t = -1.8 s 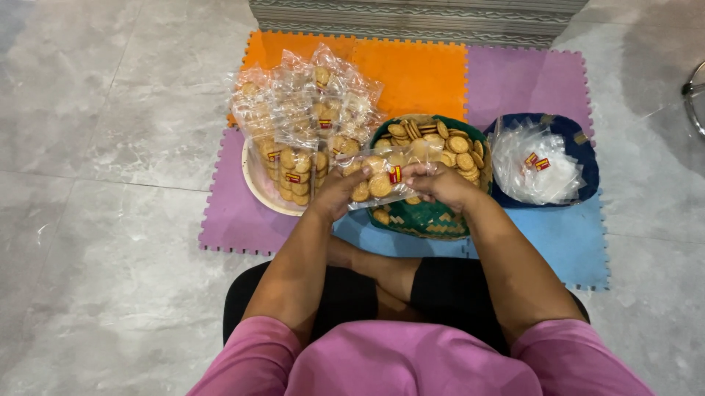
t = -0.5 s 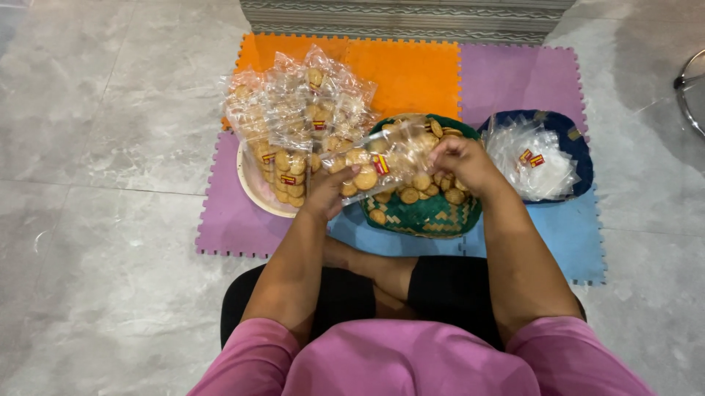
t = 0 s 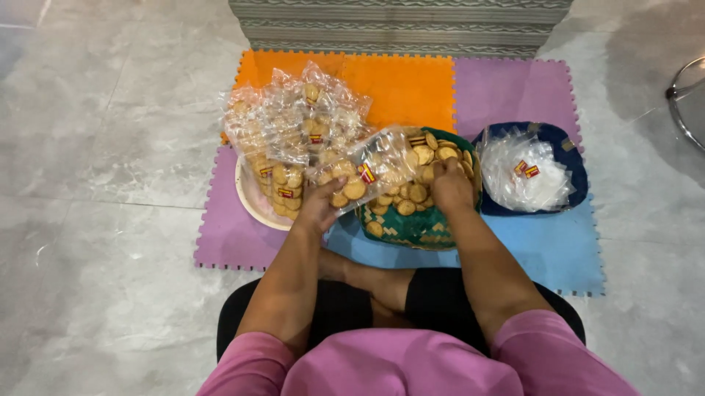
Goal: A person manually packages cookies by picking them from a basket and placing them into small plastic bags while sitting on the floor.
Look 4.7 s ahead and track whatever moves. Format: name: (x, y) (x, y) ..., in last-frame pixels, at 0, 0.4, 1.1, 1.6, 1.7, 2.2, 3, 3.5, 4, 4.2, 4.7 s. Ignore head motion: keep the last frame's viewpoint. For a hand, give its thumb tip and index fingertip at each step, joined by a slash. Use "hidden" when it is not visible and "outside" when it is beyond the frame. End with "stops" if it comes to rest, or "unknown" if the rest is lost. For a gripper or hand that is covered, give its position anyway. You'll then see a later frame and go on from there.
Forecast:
clear plastic bag with red label: (361, 174) (362, 174) (364, 179) (361, 181) (362, 182) (363, 182) (368, 185) (374, 192) (382, 192) (384, 191) (391, 188)
round golden cookie: hidden (432, 152) (423, 157) (436, 149) (436, 150) (422, 160) (401, 167) (389, 178) stops
left hand: (342, 184)/(338, 173) (344, 185)/(339, 173) (344, 188)/(341, 177) (343, 190)/(340, 175) (342, 189)/(340, 174) (344, 190)/(344, 177) (354, 190)/(350, 176) (360, 195)/(355, 181) (366, 198)/(363, 185) (371, 199)/(366, 187) (370, 195)/(370, 188)
right hand: (435, 180)/(437, 167) (439, 157)/(442, 147) (432, 158)/(435, 147) (447, 149)/(447, 137) (448, 149)/(448, 136) (433, 160)/(436, 148) (419, 170)/(418, 159) (411, 192)/(407, 191) (417, 190)/(404, 179) (408, 203)/(397, 179) (415, 190)/(408, 171)

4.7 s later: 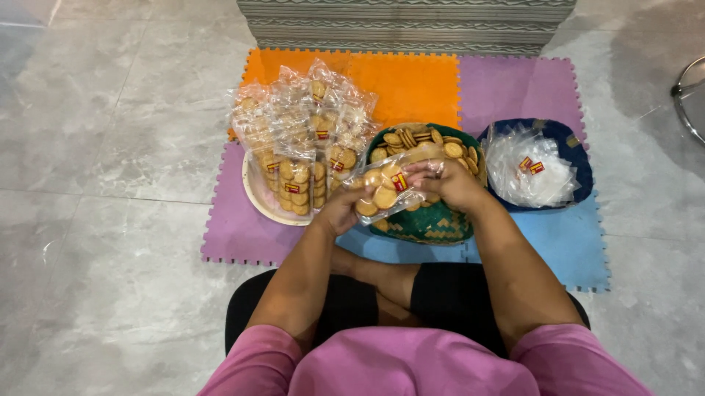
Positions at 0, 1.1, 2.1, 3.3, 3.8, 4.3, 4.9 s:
clear plastic bag with red label: (391, 184) (366, 180) (385, 195) (389, 210) (391, 205) (405, 210) (423, 197)
round golden cookie: hidden hidden (417, 147) (406, 206) (402, 206) (412, 214) hidden
left hand: (370, 191)/(370, 183) (359, 189)/(360, 181) (377, 214)/(377, 199) (384, 227)/(386, 209) (387, 227)/(388, 208) (406, 221)/(404, 205) (423, 209)/(418, 187)
right hand: (414, 185)/(407, 167) (396, 206)/(400, 186) (425, 147)/(432, 135) (408, 209)/(399, 199) (406, 206)/(404, 195) (423, 210)/(424, 205) (457, 152)/(457, 153)

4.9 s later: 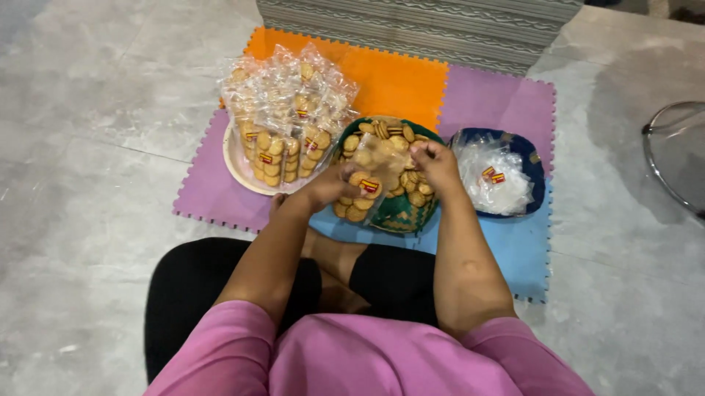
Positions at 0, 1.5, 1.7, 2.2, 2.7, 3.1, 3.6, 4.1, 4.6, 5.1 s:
clear plastic bag with red label: (369, 185) (379, 185) (382, 183) (389, 185) (378, 199) (368, 208) (362, 207) (319, 178) (315, 166) (320, 174)
round golden cookie: hidden (424, 156) (436, 146) (429, 155) (396, 183) (379, 192) (363, 191) (305, 162) (304, 151) (314, 162)
left hand: (366, 195)/(367, 175) (383, 192)/(386, 178) (384, 191)/(390, 177) (389, 197)/(398, 182) (376, 213)/(383, 193) (370, 221)/(377, 199) (364, 214)/(370, 193) (308, 170)/(313, 163) (305, 160)/(309, 147) (320, 173)/(328, 150)
right hand: (413, 149)/(413, 151) (436, 161)/(439, 155) (448, 148)/(446, 145) (427, 159)/(438, 142) (409, 183)/(404, 170) (383, 198)/(391, 176) (371, 191)/(376, 182) (373, 144)/(374, 134) (383, 173)/(382, 158) (370, 136)/(381, 125)

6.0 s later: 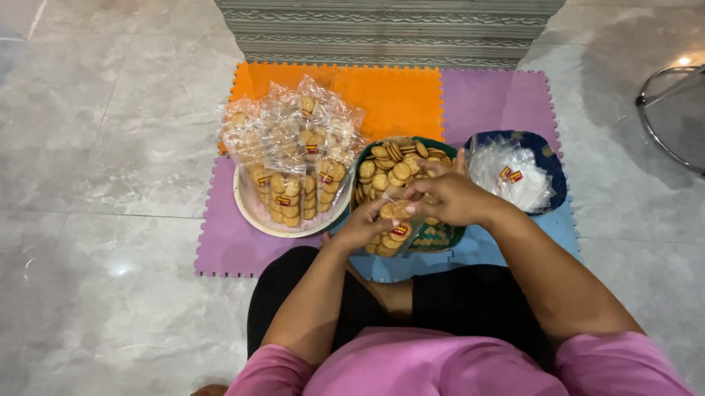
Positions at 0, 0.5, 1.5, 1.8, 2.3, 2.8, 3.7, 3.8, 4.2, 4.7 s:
clear plastic bag with red label: (397, 228) (395, 231) (396, 229) (396, 231) (395, 232) (400, 235) (412, 246) (412, 245) (411, 239) (398, 240)
round golden cookie: (405, 209) (411, 218) (411, 218) (411, 222) (409, 221) (409, 223) (417, 229) (417, 227) (416, 223) (405, 224)
left hand: (393, 227)/(397, 202) (397, 225)/(400, 204) (401, 230)/(400, 203) (403, 227)/(402, 209) (400, 224)/(401, 211) (402, 215)/(400, 211) (405, 220)/(404, 217) (404, 217)/(401, 215) (397, 211)/(396, 211) (388, 211)/(389, 209)

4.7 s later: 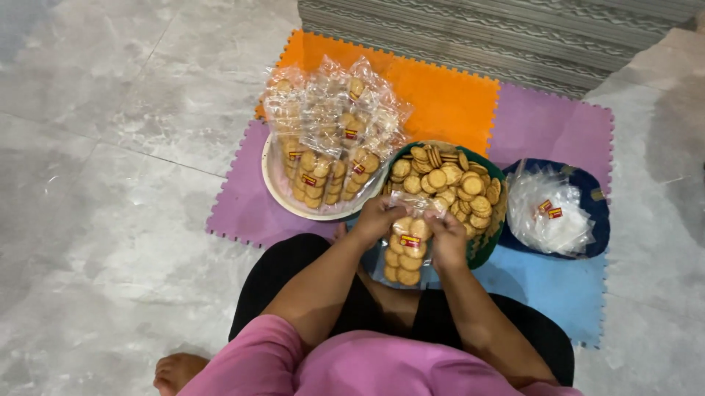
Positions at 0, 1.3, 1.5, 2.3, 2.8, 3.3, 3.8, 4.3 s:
clear plastic bag with red label: (409, 242) (416, 249) (415, 250) (411, 253) (411, 247) (410, 241) (349, 197) (297, 168)
left hand: (406, 211)/(408, 209) (422, 219)/(417, 215) (420, 220)/(415, 217) (418, 222)/(413, 222) (414, 214)/(409, 211) (404, 212)/(397, 212) (325, 165)/(332, 166) (283, 136)/(286, 142)
right hand: (427, 213)/(430, 212) (424, 215)/(428, 218) (427, 215)/(429, 218) (429, 221)/(431, 226) (423, 218)/(428, 222) (439, 213)/(443, 220) (438, 210)/(432, 207) (438, 206)/(431, 205)

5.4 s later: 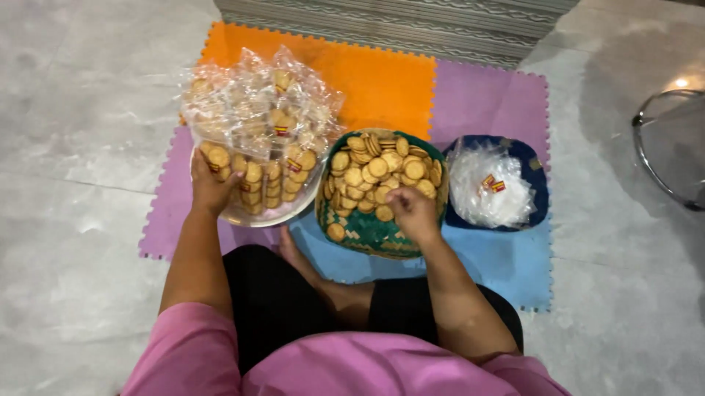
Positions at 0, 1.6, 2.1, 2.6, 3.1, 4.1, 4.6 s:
clear plastic bag with red label: (214, 148) (230, 179) stops
clear plastic bag with red label: (497, 187) (490, 186) (380, 199) (335, 249) (344, 259) (326, 228) (325, 214)
left hand: (244, 178)/(197, 151) (370, 237)/(379, 236) (363, 223)/(344, 187) (301, 201)/(366, 202) (327, 208)/(371, 228) (304, 196)/(335, 188) (298, 185)/(340, 177)
right hand: (387, 199)/(387, 198) (519, 178)/(521, 172) (404, 218)/(401, 207) (357, 238)/(364, 205) (361, 228)/(368, 221) (384, 149)/(384, 142) (366, 158)/(369, 143)

